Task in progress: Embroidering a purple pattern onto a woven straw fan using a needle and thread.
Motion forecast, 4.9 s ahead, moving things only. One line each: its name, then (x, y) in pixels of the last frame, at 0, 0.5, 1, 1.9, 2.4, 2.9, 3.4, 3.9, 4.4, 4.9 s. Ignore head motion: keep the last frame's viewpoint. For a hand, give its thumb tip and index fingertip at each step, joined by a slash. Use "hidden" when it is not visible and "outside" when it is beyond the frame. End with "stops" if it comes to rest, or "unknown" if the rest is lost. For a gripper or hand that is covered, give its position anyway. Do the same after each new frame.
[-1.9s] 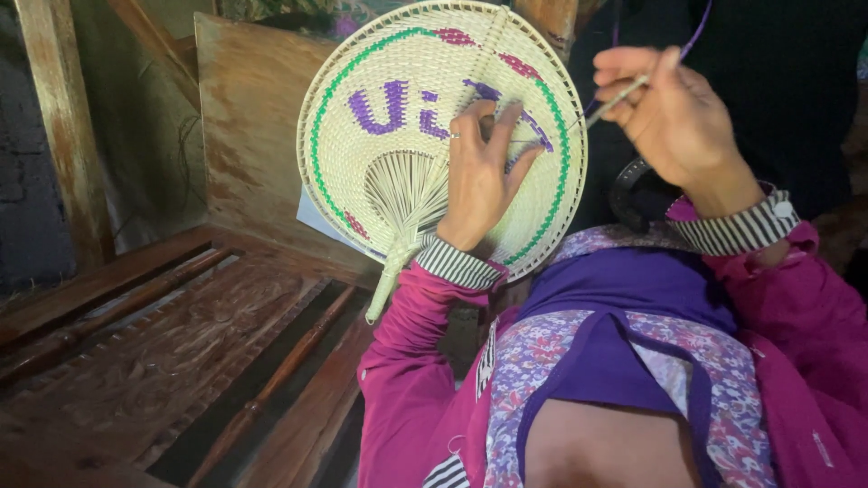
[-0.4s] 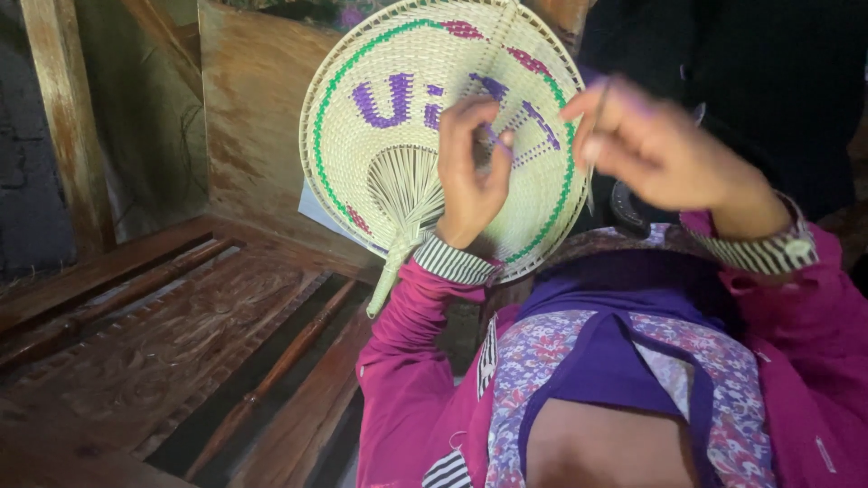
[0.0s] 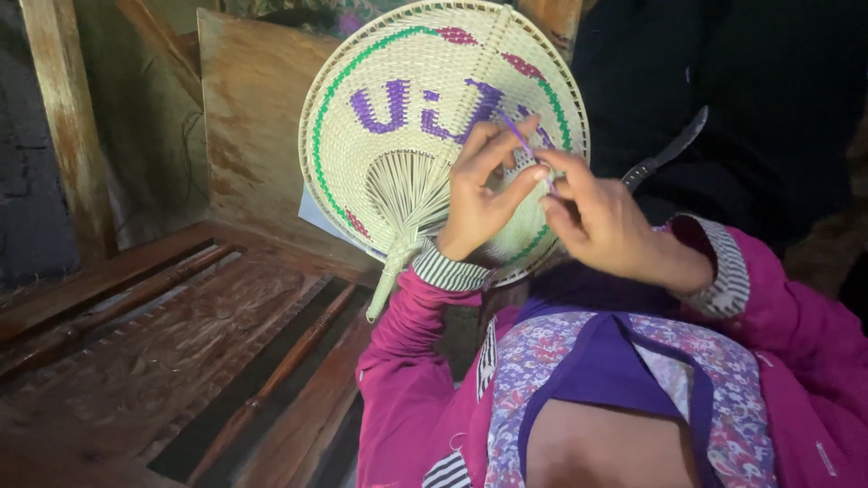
metal needle: (551, 187) (525, 197) (568, 254) hidden hidden (524, 100) (527, 105) (526, 97) (527, 81) (523, 100)
purple thread: (518, 136) (504, 136) (502, 171) (474, 88) (516, 83) (455, 93) (455, 86) (468, 89) (453, 69) (382, 64)
left hand: (547, 169)/(534, 121) (532, 172)/(550, 161) (552, 218)/(548, 180) (477, 157)/(479, 118) (544, 177)/(511, 116) (545, 178)/(514, 119) (545, 178)/(515, 121) (545, 178)/(515, 121) (545, 178)/(532, 123) (544, 176)/(527, 125)
right hand: (547, 206)/(535, 153) (531, 195)/(528, 189) (545, 217)/(537, 193) (551, 176)/(549, 171) (547, 67)/(538, 66) (548, 70)/(525, 74) (540, 56)/(517, 62) (525, 59)/(513, 60) (532, 35)/(515, 33) (530, 72)/(519, 75)

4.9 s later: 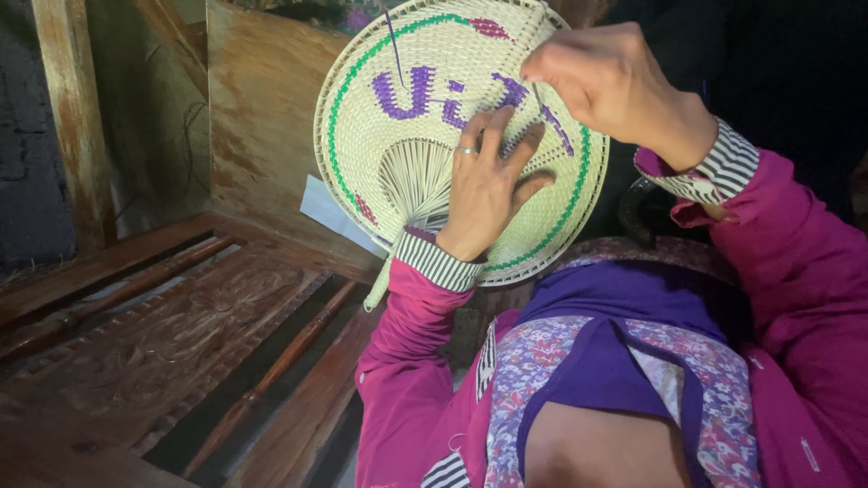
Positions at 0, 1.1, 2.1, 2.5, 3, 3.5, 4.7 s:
woven straw fan: (460, 140) (463, 141) (467, 128) (471, 102) (478, 86) (481, 95) (498, 73)
metal needle: (538, 98) (534, 96) (544, 103) (550, 111) (540, 123) (562, 113) (587, 111)
purple thread: (396, 54) (396, 57) (493, 100) (530, 87) (528, 105) (567, 54) hidden
left hand: (554, 176)/(540, 124) (555, 177)/(533, 126) (570, 244)/(570, 167) (480, 228)/(491, 193) (517, 227)/(521, 176) (536, 218)/(525, 161) (548, 211)/(511, 159)
right hand: (547, 69)/(537, 72) (536, 71)/(538, 71) (544, 73)/(536, 72) (570, 86)/(568, 86) (562, 103)/(555, 109) (590, 74)/(594, 73) (611, 99)/(608, 95)

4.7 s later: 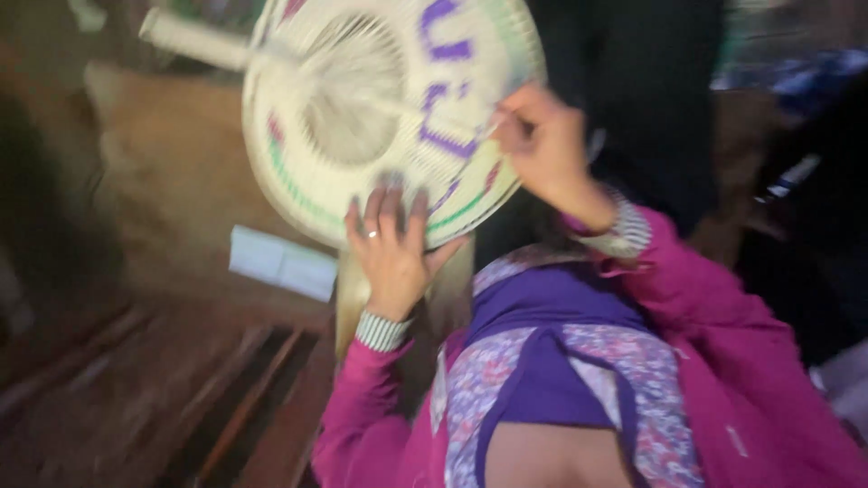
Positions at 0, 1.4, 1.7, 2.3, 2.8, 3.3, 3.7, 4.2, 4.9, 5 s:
woven straw fan: (393, 108) (388, 127) (397, 122) (397, 123) (403, 126) (406, 126) (409, 127) (413, 126) (397, 116) (405, 115)
metal needle: (486, 136) (473, 153) (468, 153) (466, 164) (459, 174) (471, 170) (466, 186) (451, 196) (469, 162) (468, 161)
purple thread: hidden (435, 133) (419, 148) (406, 153) (378, 183) (432, 135) (389, 174) (234, 209) (410, 145) (395, 144)
left hand: (468, 234)/(422, 190) (417, 247)/(401, 210) (424, 233)/(403, 197) (418, 223)/(388, 193) (421, 223)/(393, 197) (419, 223)/(392, 197) (421, 223)/(393, 195) (430, 211)/(396, 194) (404, 259)/(385, 239) (401, 267)/(390, 270)
right hand: (505, 122)/(502, 119) (491, 131)/(499, 126) (491, 133)/(491, 133) (490, 153)/(493, 149) (490, 154)/(490, 156) (495, 153)/(505, 147) (500, 159)/(504, 157) (474, 183)/(468, 195) (483, 149)/(488, 148) (484, 150)/(489, 148)

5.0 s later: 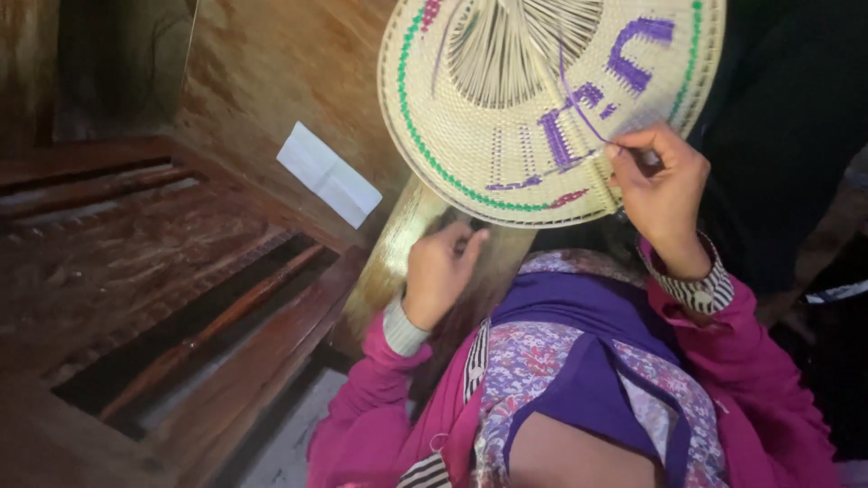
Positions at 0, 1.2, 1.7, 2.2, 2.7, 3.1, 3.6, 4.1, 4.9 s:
woven straw fan: (548, 87) (541, 96) (495, 110) (498, 108) (493, 101) (473, 115) (470, 118) (467, 108) (465, 113)
metal needle: (589, 156) (577, 157) (574, 128) (572, 130) (581, 129) (571, 149) (582, 210) (554, 149) (583, 116)
purple thread: (575, 103) (564, 107) (500, 123) (480, 117) (461, 114) (461, 114) (553, 106) (554, 92) (551, 225)
left hand: (479, 233)/(464, 232) (526, 222)/(511, 176) (573, 215)/(551, 172) (568, 228)/(546, 155) (541, 176)/(557, 142) (551, 125)/(552, 111) (550, 123)/(551, 111) (552, 127)/(566, 105) (548, 120)/(556, 83)
right hand: (610, 151)/(617, 151) (602, 152)/(610, 153) (588, 106)/(582, 96) (579, 109)/(578, 118) (566, 163)/(579, 145) (561, 170)/(567, 153) (585, 240)/(583, 195) (576, 168)/(559, 157) (566, 281)/(549, 265)

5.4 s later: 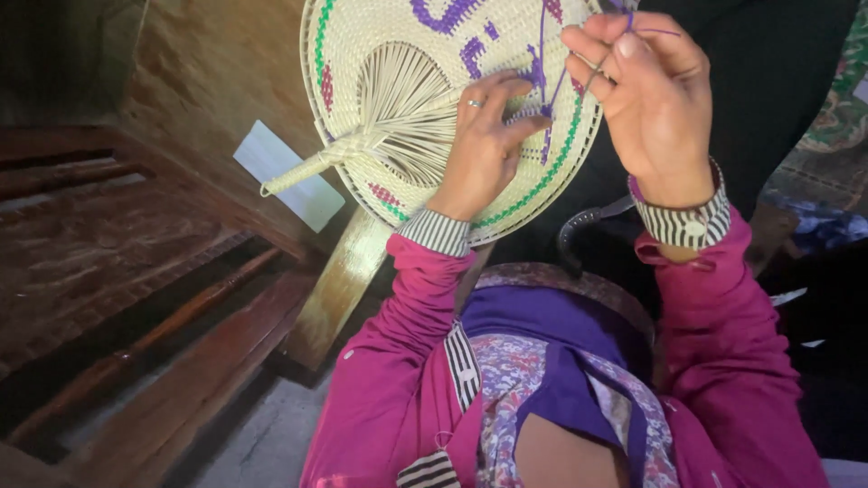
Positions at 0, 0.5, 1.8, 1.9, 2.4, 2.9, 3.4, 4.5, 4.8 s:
metal needle: (591, 79) (564, 102) (547, 106) (547, 107) (549, 104) (551, 102) (552, 100) stops
purple thread: (597, 27) (562, 36) (532, 82) (532, 83) (551, 84) (545, 63) (550, 33) (573, 41) (574, 54)
left hand: (521, 138)/(547, 121) (530, 127)/(540, 101) (530, 124)/(522, 126) (525, 132)/(524, 118) (531, 139)/(526, 118) (538, 150)/(531, 117) (544, 150)/(526, 137) (547, 150)/(542, 100) (547, 148)/(544, 98)
right hand: (626, 48)/(622, 32) (594, 79)/(586, 75) (563, 93)/(563, 93) (563, 91)/(564, 93) (567, 80)/(562, 88) (552, 110)/(541, 109) (565, 51)/(562, 47) (562, 62)/(556, 64) (594, 61)/(587, 64)

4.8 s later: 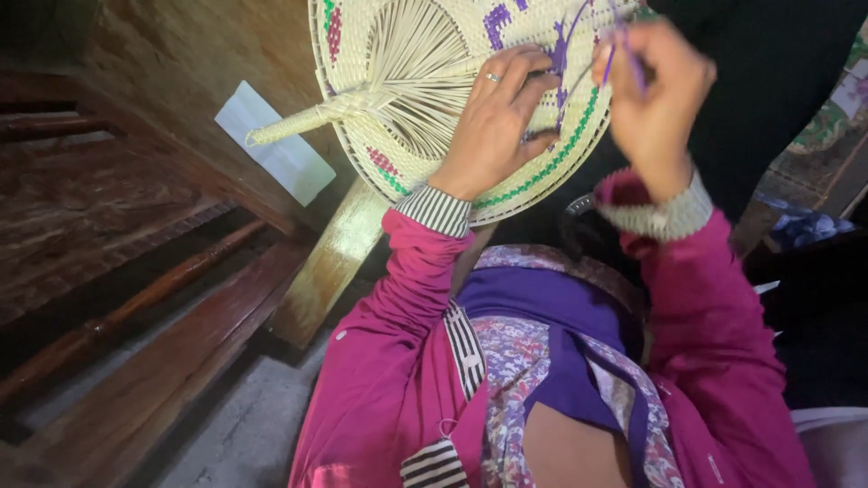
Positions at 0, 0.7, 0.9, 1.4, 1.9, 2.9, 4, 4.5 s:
metal needle: (568, 75) (567, 81) (565, 78) (564, 84) (570, 104) (566, 85) (565, 96) (561, 94)
purple thread: (610, 27) (583, 17) (565, 23) (569, 19) (607, 43) (582, 17) (576, 22) (571, 30)
left hand: (554, 133)/(556, 79) (550, 135)/(552, 93) (551, 136)/(545, 101) (533, 125)/(549, 105) (523, 123)/(547, 106) (535, 131)/(541, 109) (539, 142)/(541, 109) (539, 147)/(544, 105)
right hand: (614, 41)/(607, 44) (591, 37)/(584, 33) (583, 32)/(578, 17) (574, 44)/(575, 44) (591, 91)/(588, 92) (583, 37)/(591, 24) (583, 55)/(583, 52) (570, 50)/(567, 41)

